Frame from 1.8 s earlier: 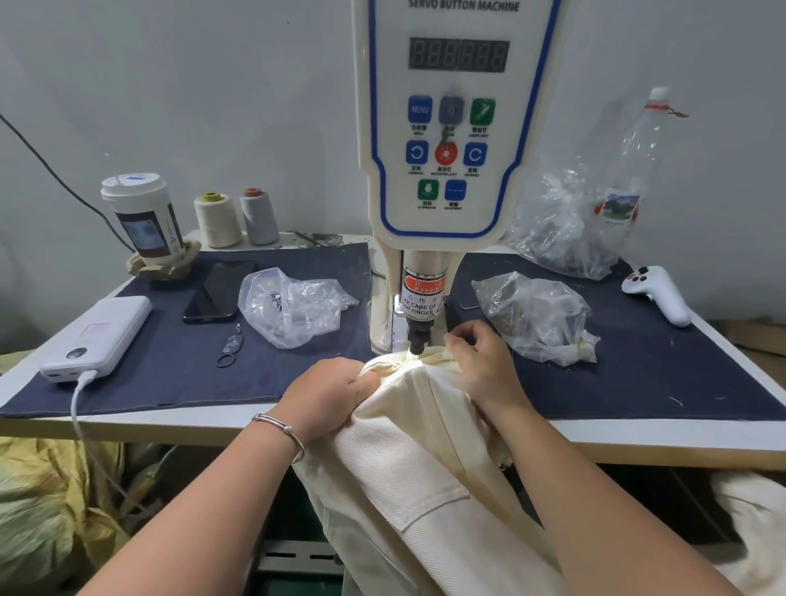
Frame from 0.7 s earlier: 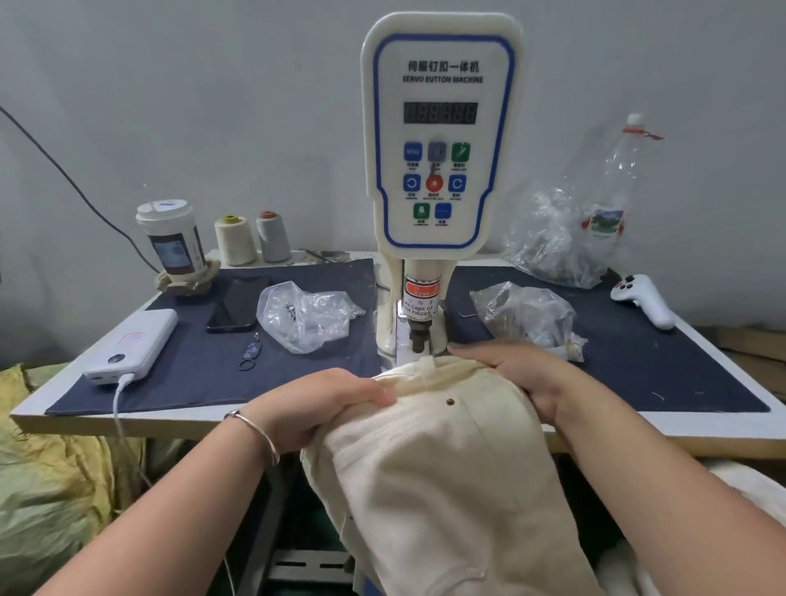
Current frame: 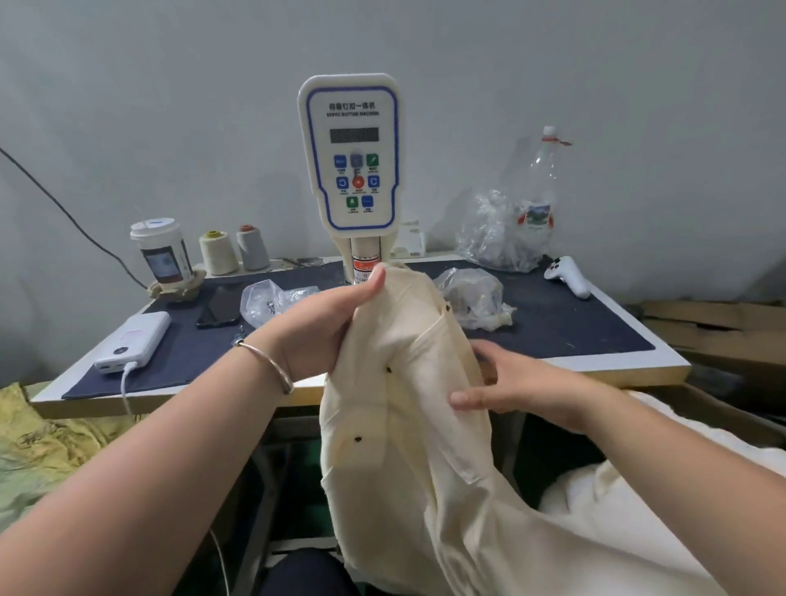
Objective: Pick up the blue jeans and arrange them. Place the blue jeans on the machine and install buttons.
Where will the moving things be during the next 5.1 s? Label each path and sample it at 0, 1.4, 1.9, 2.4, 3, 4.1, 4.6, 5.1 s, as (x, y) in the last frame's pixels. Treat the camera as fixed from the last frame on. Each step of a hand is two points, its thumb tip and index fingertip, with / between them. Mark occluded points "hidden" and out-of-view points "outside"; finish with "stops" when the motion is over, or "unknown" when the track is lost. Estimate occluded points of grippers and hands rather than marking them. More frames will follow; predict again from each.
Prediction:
cream trousers: (411, 449) (716, 307) outside outside outside outside hidden hidden
left hand: (391, 273)/(413, 299) (720, 164)/(722, 162) unknown
right hand: (442, 401)/(442, 351) outside/(773, 435) unknown

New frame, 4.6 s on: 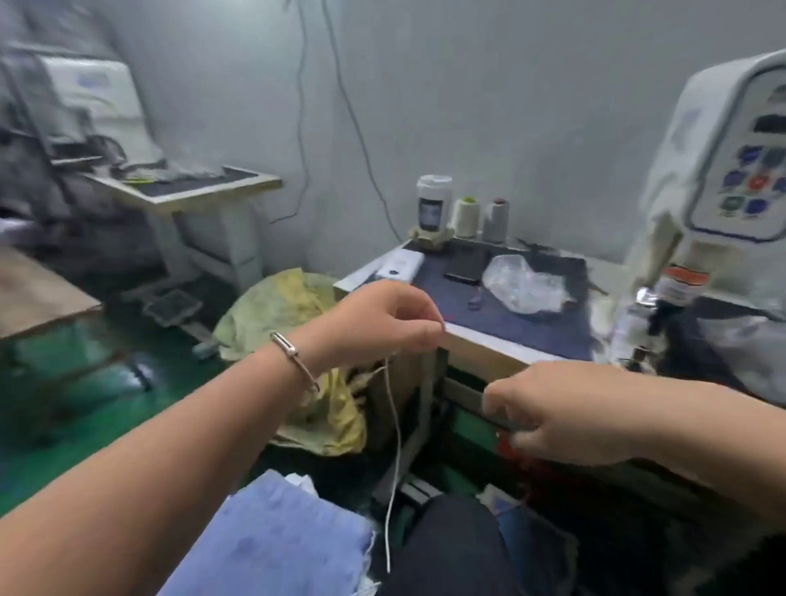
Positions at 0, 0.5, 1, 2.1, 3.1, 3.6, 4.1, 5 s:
blue jeans: (276, 547) outside (262, 592) (245, 487) outside outside outside outside
left hand: (435, 329)/(437, 338) outside/(215, 581) (235, 594)/(226, 585) (210, 480)/(206, 462) (749, 294)/(718, 287) outside outside (663, 324)/(697, 314)
right hand: (497, 426)/(490, 409) outside/(307, 538) (348, 546)/(379, 494) (352, 411)/(353, 377) outside outside outside outside

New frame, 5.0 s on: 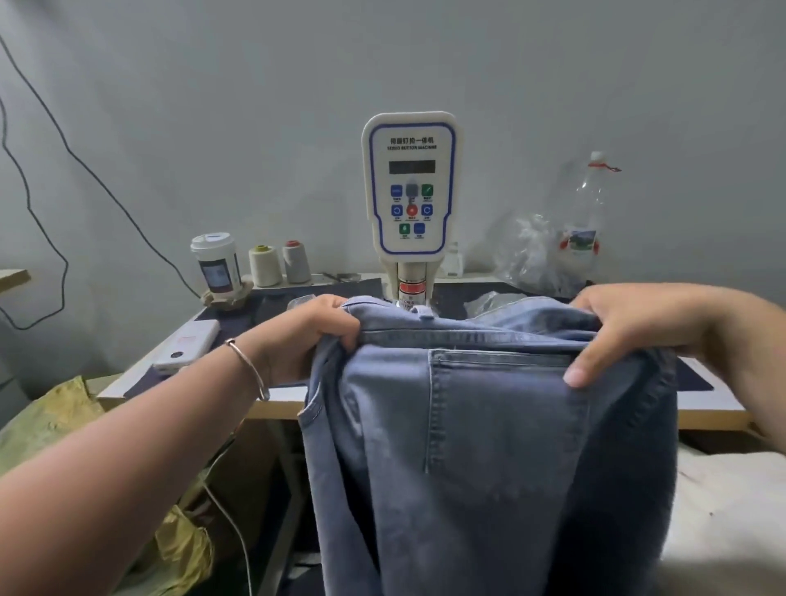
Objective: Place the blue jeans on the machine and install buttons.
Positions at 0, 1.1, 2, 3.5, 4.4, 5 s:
blue jeans: (485, 449) (327, 443) (323, 444) (328, 430) (328, 427) (326, 438)
small metal button cap: hidden hidden hidden hidden (512, 322) (417, 342)
left hand: (352, 355)/(388, 330) (292, 340)/(294, 344) (311, 357)/(306, 365) stops
right hand: (580, 392)/(559, 374) (512, 342)/(501, 344) (509, 341)/(504, 345) (507, 343)/(504, 342) (515, 322)/(511, 326) (411, 346)/(411, 353)

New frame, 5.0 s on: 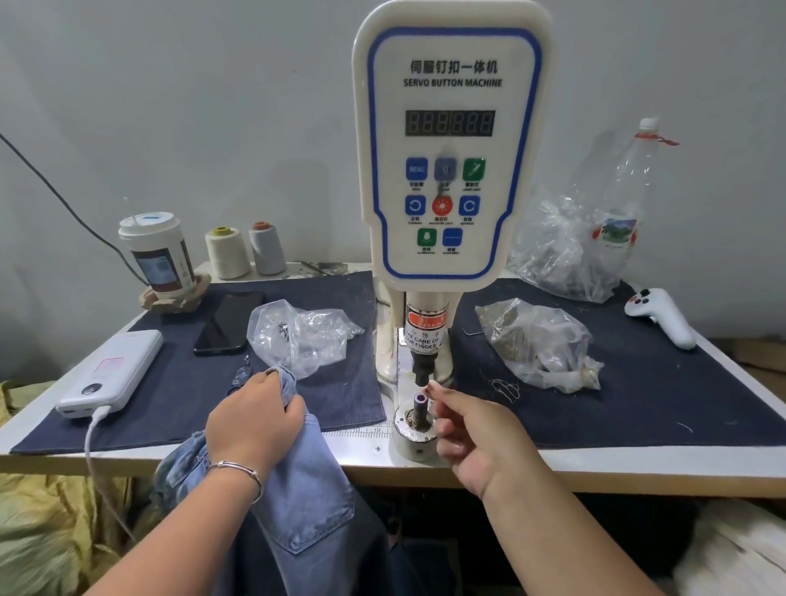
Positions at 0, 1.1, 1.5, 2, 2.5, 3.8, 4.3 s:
blue jeans: (301, 510) (300, 510) (286, 499) (271, 471) (273, 473) (277, 486) (286, 505)
small metal button tack: hidden hidden hidden hidden hidden (271, 319) (494, 411)
left hand: (284, 388)/(276, 402) (286, 390)/(277, 404) (282, 387)/(274, 390) (268, 383)/(245, 395) (268, 381)/(242, 395) (270, 381)/(244, 395) (271, 384)/(259, 403)
right hand: (421, 390)/(421, 400) (428, 394)/(412, 388) (350, 420)/(340, 423) (297, 327)/(292, 327) (296, 327)/(295, 318) (280, 317)/(277, 317) (494, 411)/(494, 415)

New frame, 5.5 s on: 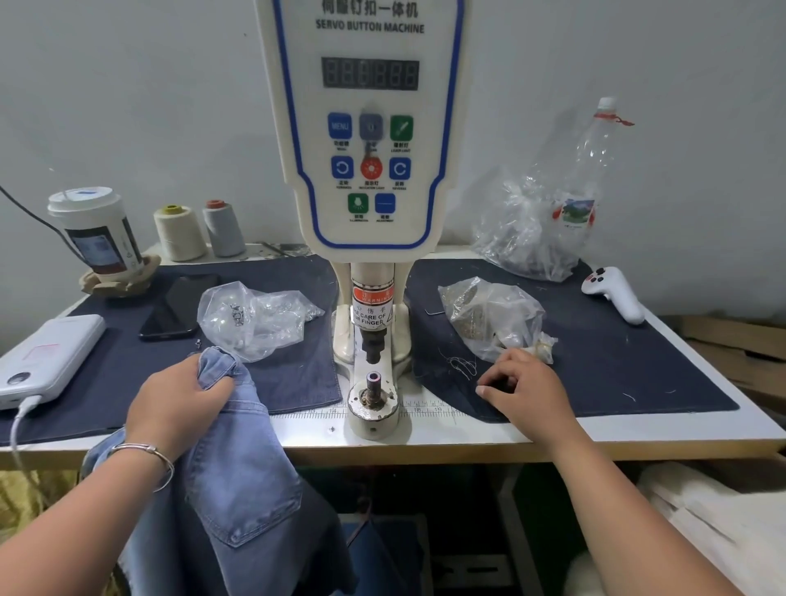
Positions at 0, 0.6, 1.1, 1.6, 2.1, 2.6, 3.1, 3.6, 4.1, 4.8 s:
blue jeans: (239, 498) (242, 501) (243, 501) (234, 511) outside (364, 568) (396, 487) (393, 458) (397, 464) (395, 468)
small metal button tack: (479, 388) (371, 372) (370, 374) (372, 379) (372, 379) (372, 379) hidden hidden hidden hidden
left hand: (217, 373)/(207, 390) (218, 372)/(207, 388) (218, 371)/(207, 389) (242, 390)/(233, 398) (335, 489)/(365, 472) (274, 551)/(292, 517) (316, 360)/(329, 388) (319, 329)/(330, 345) (333, 338)/(301, 363) (326, 338)/(297, 377)
right hand: (475, 387)/(478, 387) (374, 373)/(378, 375) (375, 374)/(374, 373) (409, 369)/(401, 369) outside/(326, 525) (457, 495)/(413, 458) (421, 385)/(411, 376) (426, 331)/(420, 314) (411, 338)/(419, 353) (413, 340)/(405, 342)

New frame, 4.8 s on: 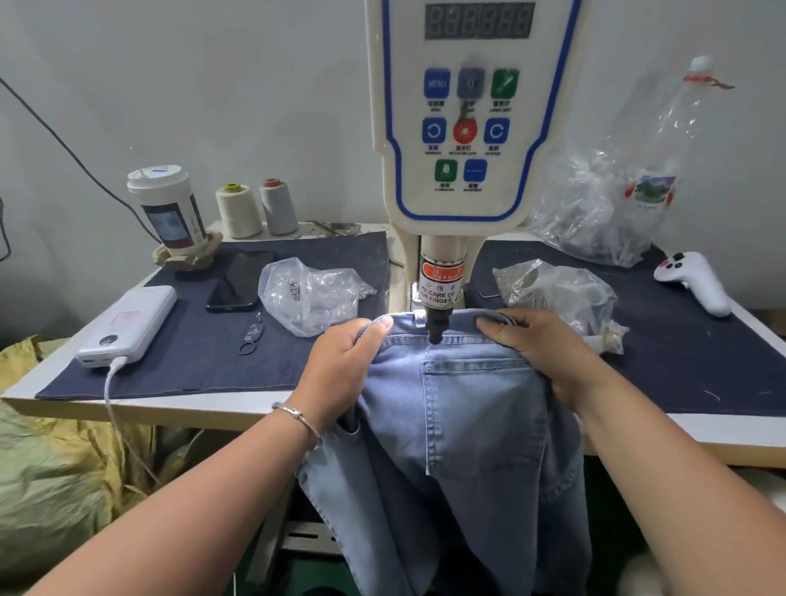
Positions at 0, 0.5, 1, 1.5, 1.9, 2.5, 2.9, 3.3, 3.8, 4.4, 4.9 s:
blue jeans: (454, 449) (452, 455) (451, 460) (449, 456) (450, 461) (451, 460) (418, 487) (432, 528) (404, 465) (345, 448) (346, 456)
small metal button cap: hidden hidden hidden hidden hidden (409, 353) (342, 413) hidden hidden hidden hidden
left hand: (387, 316)/(358, 353) (392, 330)/(364, 356) (380, 353)/(376, 348) (382, 352)/(372, 349) (377, 354)/(369, 354) (374, 339)/(353, 354) (310, 376)/(293, 377) (403, 456)/(424, 412) (351, 362)/(365, 349) (330, 342)/(328, 352) (325, 347)/(332, 352)
right hand: (474, 321)/(466, 324) (472, 324)/(520, 353) (494, 319)/(510, 344) (498, 320)/(511, 343) (499, 320)/(512, 342) (496, 295)/(511, 318) (431, 370)/(436, 366) (435, 401)/(413, 361) (530, 342)/(532, 331) (547, 322)/(538, 324) (554, 322)/(552, 327)

